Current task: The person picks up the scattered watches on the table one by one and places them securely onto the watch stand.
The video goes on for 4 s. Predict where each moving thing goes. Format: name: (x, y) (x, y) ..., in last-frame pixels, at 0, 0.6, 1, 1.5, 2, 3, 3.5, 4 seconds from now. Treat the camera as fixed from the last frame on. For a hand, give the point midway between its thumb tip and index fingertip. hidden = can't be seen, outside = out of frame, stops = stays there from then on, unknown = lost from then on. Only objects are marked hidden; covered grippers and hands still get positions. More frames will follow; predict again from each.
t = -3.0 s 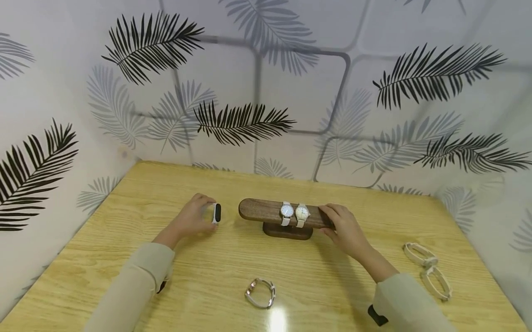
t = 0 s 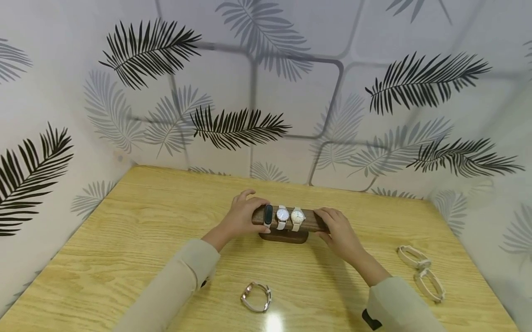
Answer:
rose-gold watch with white face: (256, 297) (256, 297) (256, 297) (256, 297) (249, 294) (282, 266) (313, 249) (332, 244)
left hand: (271, 212) (262, 211) (256, 209) stops
right hand: (312, 217) (314, 218) (299, 237) (258, 278) (250, 285) (280, 259) (309, 244) (327, 238)

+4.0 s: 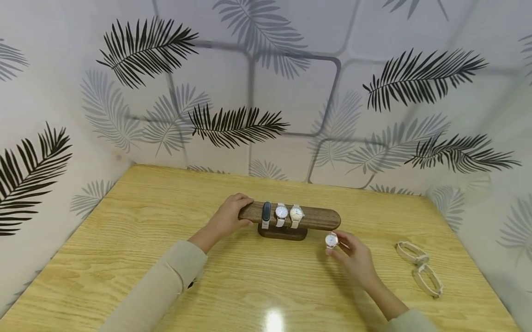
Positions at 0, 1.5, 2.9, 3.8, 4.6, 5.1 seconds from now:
rose-gold watch with white face: (331, 241) (333, 218) (329, 218) (312, 217) stops
right hand: (326, 235) (328, 214) (324, 216) (307, 215) (309, 215) (327, 216)

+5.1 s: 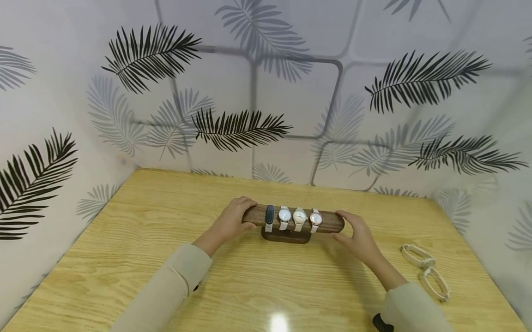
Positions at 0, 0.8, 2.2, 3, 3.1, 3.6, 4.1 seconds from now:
cream watch: (418, 256) hidden (413, 251) (388, 248) (385, 248) (363, 249) (352, 243)
right hand: (330, 219) (387, 231) (406, 245) (381, 241) (376, 241) (353, 240) (342, 237)

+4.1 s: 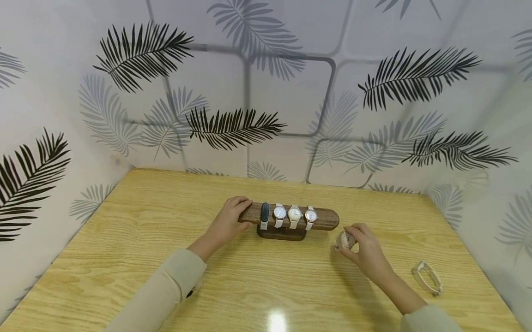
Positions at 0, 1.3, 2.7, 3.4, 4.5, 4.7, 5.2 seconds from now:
cream watch: (347, 240) (346, 219) (336, 218) (332, 217) (331, 218) (329, 218) (326, 218)
right hand: (337, 234) (336, 214) (327, 216) (324, 217) (324, 216) (323, 216) (320, 216)

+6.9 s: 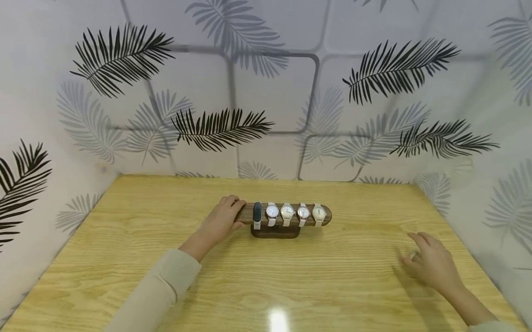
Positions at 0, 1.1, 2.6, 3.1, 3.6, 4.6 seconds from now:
cream watch: (414, 257) (409, 258) (313, 236) (295, 234) (276, 237) (259, 236)
left hand: (249, 209) (249, 209) (235, 215) (252, 234) (277, 237) (266, 233)
right hand: (393, 240) (393, 248) (309, 231) (292, 229) (276, 231) (285, 225)

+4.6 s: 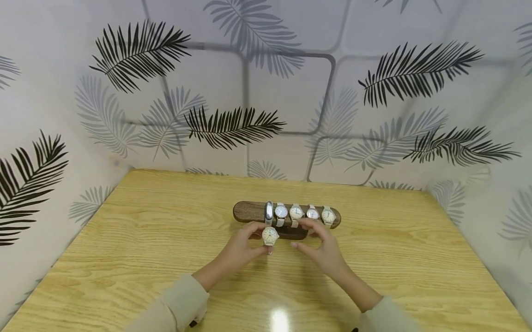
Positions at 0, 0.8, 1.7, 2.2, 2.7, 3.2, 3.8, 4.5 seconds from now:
cream watch: (269, 236) (233, 218) (231, 210) (235, 209) (236, 210) (239, 209) stops
left hand: (274, 233) (241, 216) (238, 207) (240, 207) (240, 207) (244, 206) stops
right hand: (294, 227) (321, 214) stops

